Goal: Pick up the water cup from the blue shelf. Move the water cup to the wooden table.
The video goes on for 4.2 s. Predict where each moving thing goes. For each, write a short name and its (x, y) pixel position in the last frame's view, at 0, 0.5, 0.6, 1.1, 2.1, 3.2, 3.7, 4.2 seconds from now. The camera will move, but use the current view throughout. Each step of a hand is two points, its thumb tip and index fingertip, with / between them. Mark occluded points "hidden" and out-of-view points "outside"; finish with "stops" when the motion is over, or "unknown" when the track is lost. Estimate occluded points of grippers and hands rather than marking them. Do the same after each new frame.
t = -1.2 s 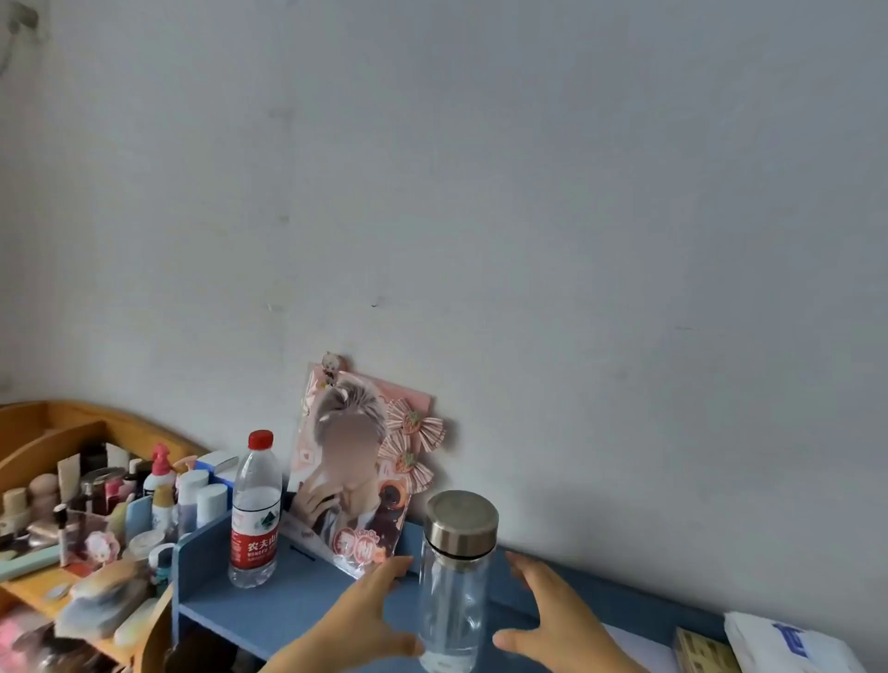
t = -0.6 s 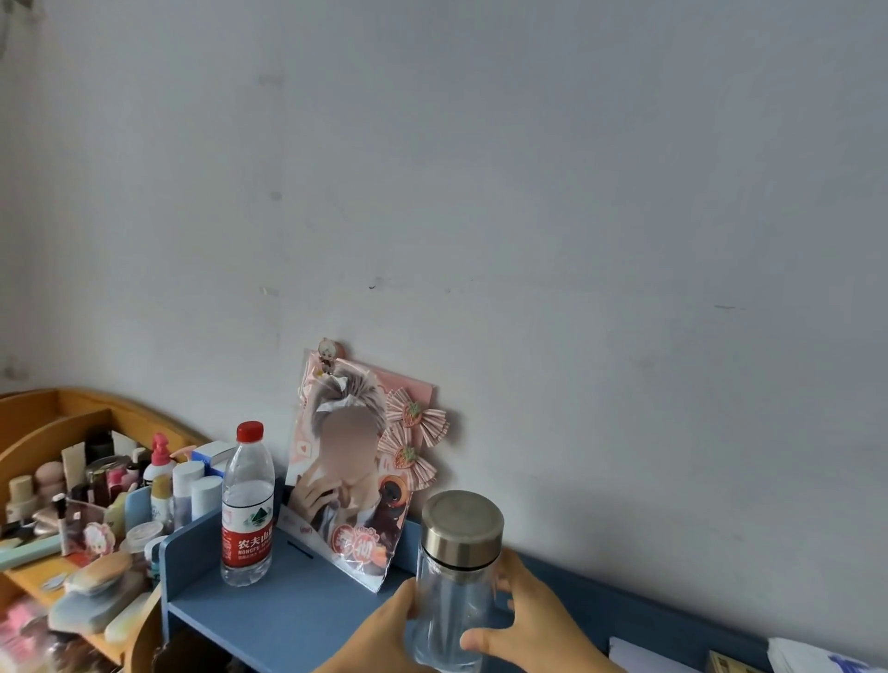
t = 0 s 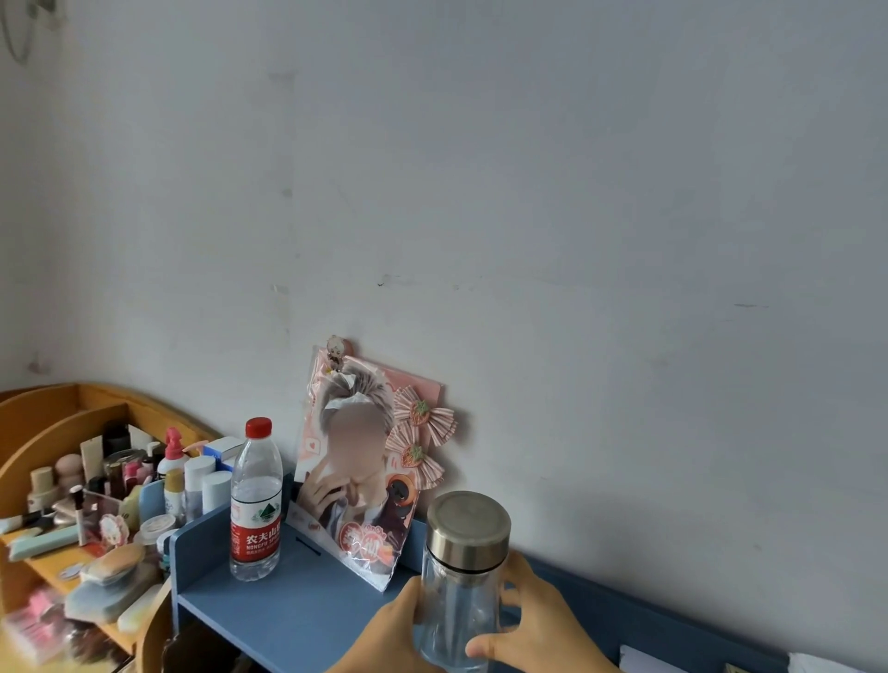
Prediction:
clear glass water cup with steel lid: (462, 583) (457, 574) (448, 575) (316, 588) outside outside outside outside
left hand: (471, 650)/(456, 573) (469, 653)/(453, 567) (453, 663)/(439, 570) outside/(297, 588) outside outside outside outside
right hand: (461, 651)/(471, 550) (457, 641)/(467, 548) (451, 639)/(461, 546) (311, 663)/(327, 546) outside outside outside outside

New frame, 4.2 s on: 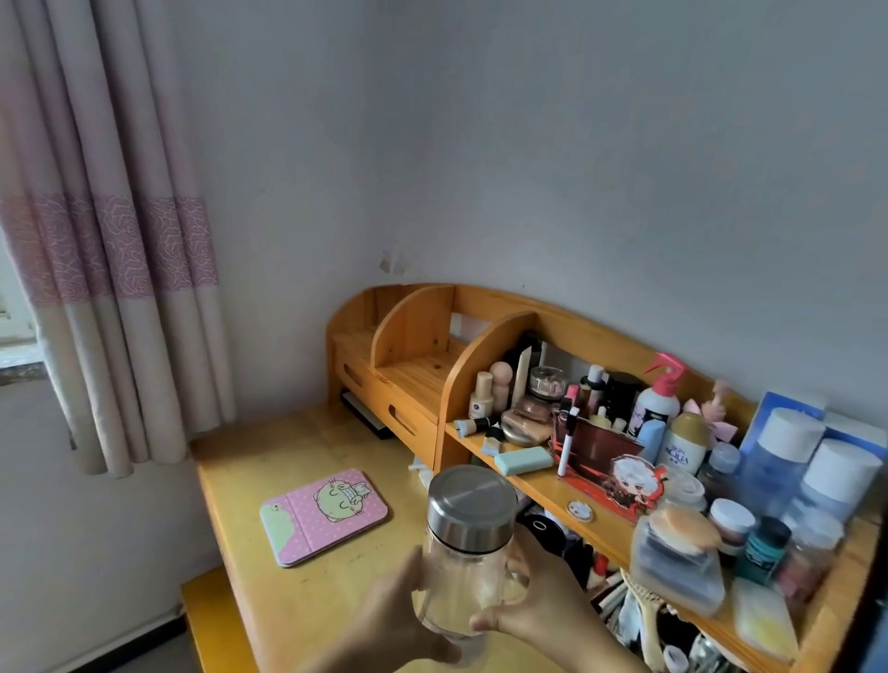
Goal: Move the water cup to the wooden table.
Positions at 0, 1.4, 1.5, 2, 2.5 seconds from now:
clear glass water cup with steel lid: (465, 561) (467, 618) stops
left hand: (452, 659)/(445, 561) outside/(456, 593) outside/(453, 592) outside/(445, 601) outside/(450, 578)
right hand: (465, 630)/(483, 520) outside/(484, 584) outside/(486, 587) outside/(486, 580) outside/(508, 564)

